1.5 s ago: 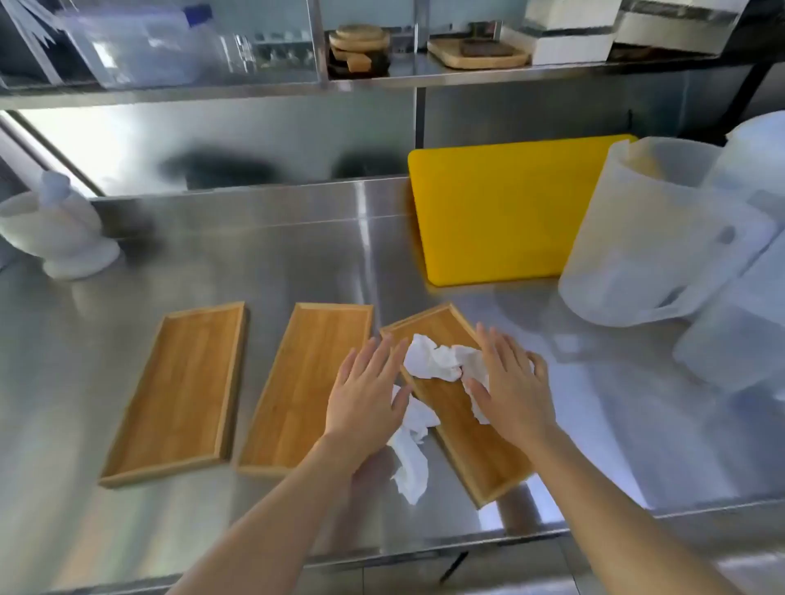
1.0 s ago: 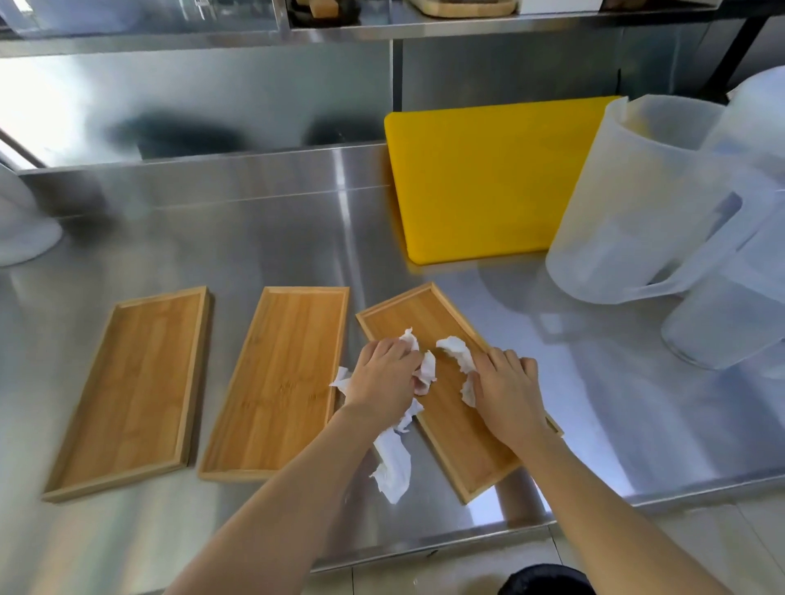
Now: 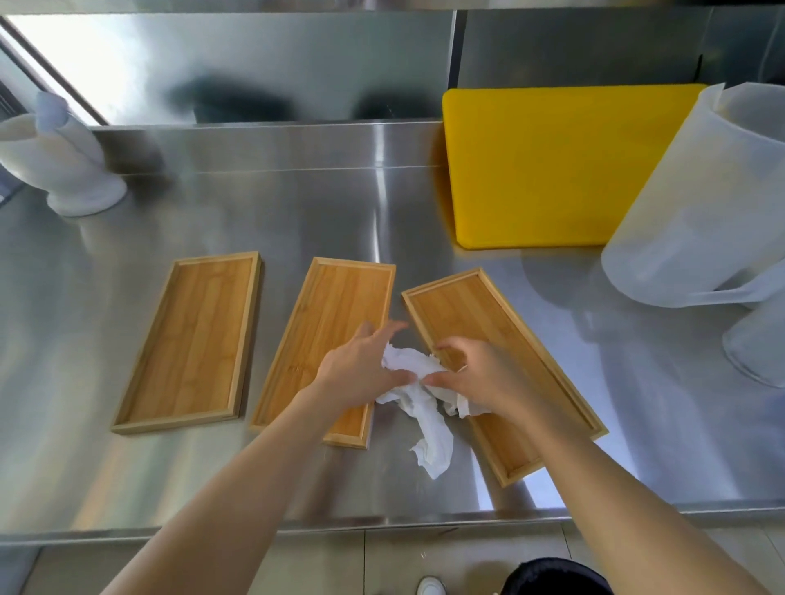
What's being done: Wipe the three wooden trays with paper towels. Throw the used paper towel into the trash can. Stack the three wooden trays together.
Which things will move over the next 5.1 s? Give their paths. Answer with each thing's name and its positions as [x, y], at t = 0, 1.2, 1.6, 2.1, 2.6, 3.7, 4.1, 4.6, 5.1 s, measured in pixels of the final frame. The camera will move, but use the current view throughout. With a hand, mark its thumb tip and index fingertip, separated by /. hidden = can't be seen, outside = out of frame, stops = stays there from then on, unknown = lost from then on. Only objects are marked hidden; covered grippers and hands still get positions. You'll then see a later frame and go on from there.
crumpled white paper towel: [399, 363] [328, 334] [339, 382] [514, 492] outside outside outside hidden hidden
crumpled white paper towel: [429, 423] [431, 441] [431, 435] [623, 525] outside outside outside hidden hidden
left hand: [420, 373]/[406, 321] [317, 338]/[308, 355] [320, 376]/[316, 373] [499, 474]/[510, 478] outside outside outside/[773, 594] outside [475, 340]/[460, 280]
right hand: [421, 370]/[430, 343] [411, 384]/[447, 393] [437, 407]/[441, 412] [645, 507]/[653, 533] outside outside outside outside [596, 354]/[667, 282]

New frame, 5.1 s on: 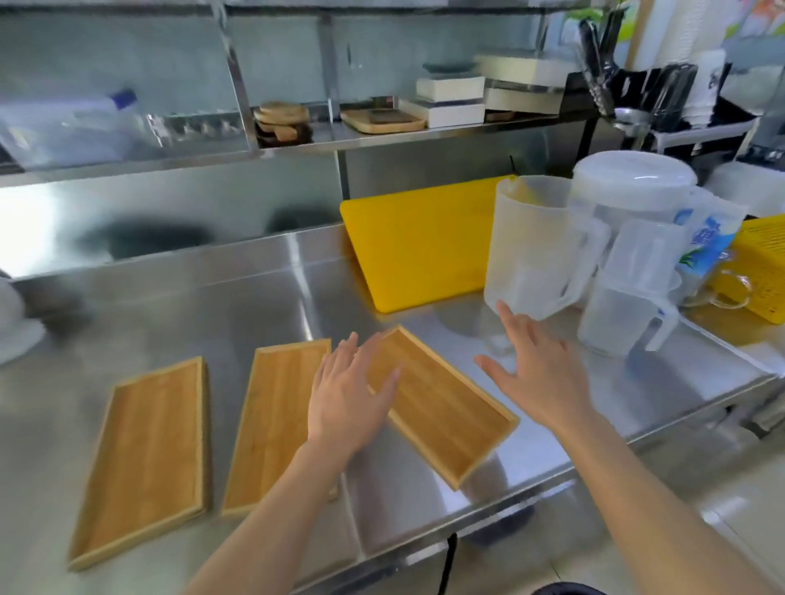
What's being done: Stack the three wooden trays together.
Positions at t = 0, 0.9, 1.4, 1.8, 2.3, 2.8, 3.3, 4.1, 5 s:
rectangular wooden tray: [439, 402] [419, 396] [424, 407] [413, 391] [340, 383] [290, 400] [293, 414] [287, 414] [278, 414]
rectangular wooden tray: [280, 420] [280, 420] [280, 420] [280, 420] [280, 420] [280, 420] [280, 420] [280, 505] [257, 502]
left hand: [397, 363]/[377, 327] [450, 413]/[425, 410] [406, 410]/[409, 425] [391, 400]/[390, 412] [302, 393]/[313, 404] [239, 412]/[239, 443] [240, 432]/[232, 450] [255, 504]/[226, 445] [207, 496]/[209, 473]
right hand: [476, 351]/[501, 295] [455, 409]/[468, 385] [456, 399]/[464, 399] [452, 378]/[457, 387] [381, 378]/[389, 395] [324, 407]/[332, 423] [325, 421]/[333, 430] [288, 508]/[321, 412] [262, 448]/[283, 396]

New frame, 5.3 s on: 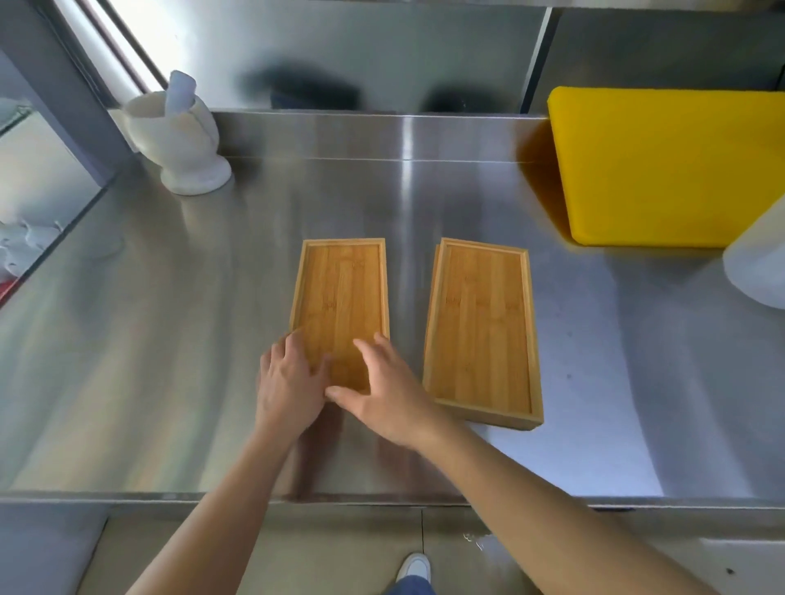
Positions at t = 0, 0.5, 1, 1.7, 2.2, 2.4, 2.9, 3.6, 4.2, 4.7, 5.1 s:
rectangular wooden tray: [483, 329] [483, 329] [483, 329] [483, 329] [483, 329] [483, 329] [476, 415] [475, 412] [479, 406] stops
rectangular wooden tray: [485, 421] [485, 421] [485, 421] [485, 421] [485, 421] [485, 421] [482, 401] [483, 390] [487, 393] [494, 395] [487, 404]
rectangular wooden tray: [341, 313] [338, 320] [326, 330] [482, 306] [479, 317] [480, 319] [481, 326] [478, 329] [479, 318] stops
left hand: [325, 355]/[299, 332] [293, 358]/[287, 358] [277, 339]/[274, 372] [438, 320]/[445, 309] [438, 330]/[432, 306] [433, 317]/[420, 302] [455, 226]/[460, 259] [441, 229]/[475, 255] [438, 297]/[435, 296] [453, 363]/[430, 321] [457, 406]/[428, 328]
right hand: [328, 383]/[358, 332] [339, 346]/[373, 334] [369, 332]/[370, 342] [536, 321]/[536, 338] [533, 332]/[536, 344] [529, 336]/[536, 349] [535, 251]/[516, 267] [525, 243]/[511, 249] [533, 300]/[522, 296] [543, 347]/[533, 323] [499, 429]/[543, 346]

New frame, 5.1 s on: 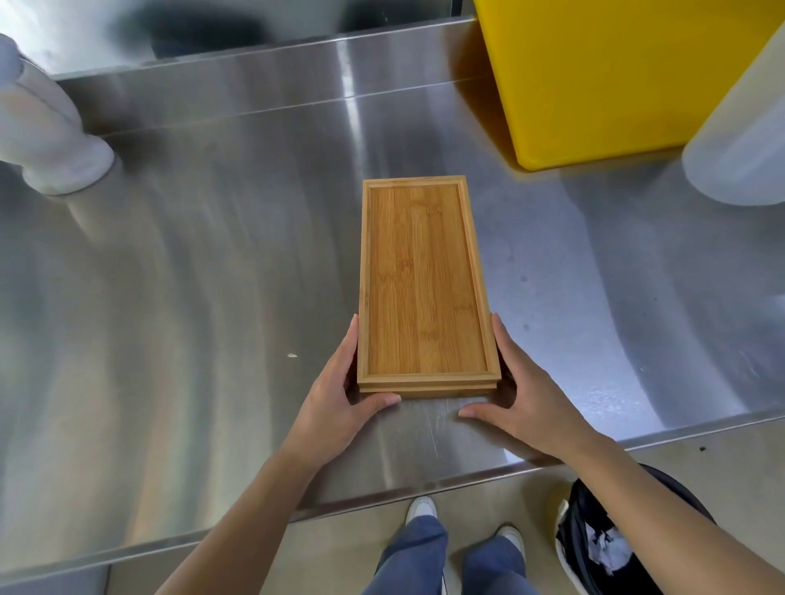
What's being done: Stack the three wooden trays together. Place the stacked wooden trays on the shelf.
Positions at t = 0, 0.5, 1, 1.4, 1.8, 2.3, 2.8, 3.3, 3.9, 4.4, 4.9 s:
rectangular wooden tray: [429, 388] [429, 387] [428, 390] [429, 392] [416, 394] [417, 399] [429, 408] [399, 334] outside outside outside
rectangular wooden tray: [429, 394] [429, 393] [427, 394] [429, 395] [415, 398] [418, 402] [431, 412] [406, 343] outside outside outside
rectangular wooden tray: [424, 277] [424, 277] [423, 280] [424, 281] [417, 281] [418, 284] [422, 289] [393, 214] outside outside outside
left hand: [404, 393]/[361, 310] [397, 395]/[356, 317] [399, 395]/[361, 321] [376, 309]/[376, 332] [347, 309]/[354, 329] [345, 331]/[362, 340] [371, 347]/[382, 357] [334, 269]/[352, 287] outside outside outside
right hand: [453, 409]/[490, 307] [459, 389]/[486, 315] [450, 398]/[480, 314] [488, 328]/[461, 323] [477, 331]/[460, 323] [483, 340]/[463, 349] [482, 318]/[462, 325] [455, 232]/[438, 252] outside outside outside

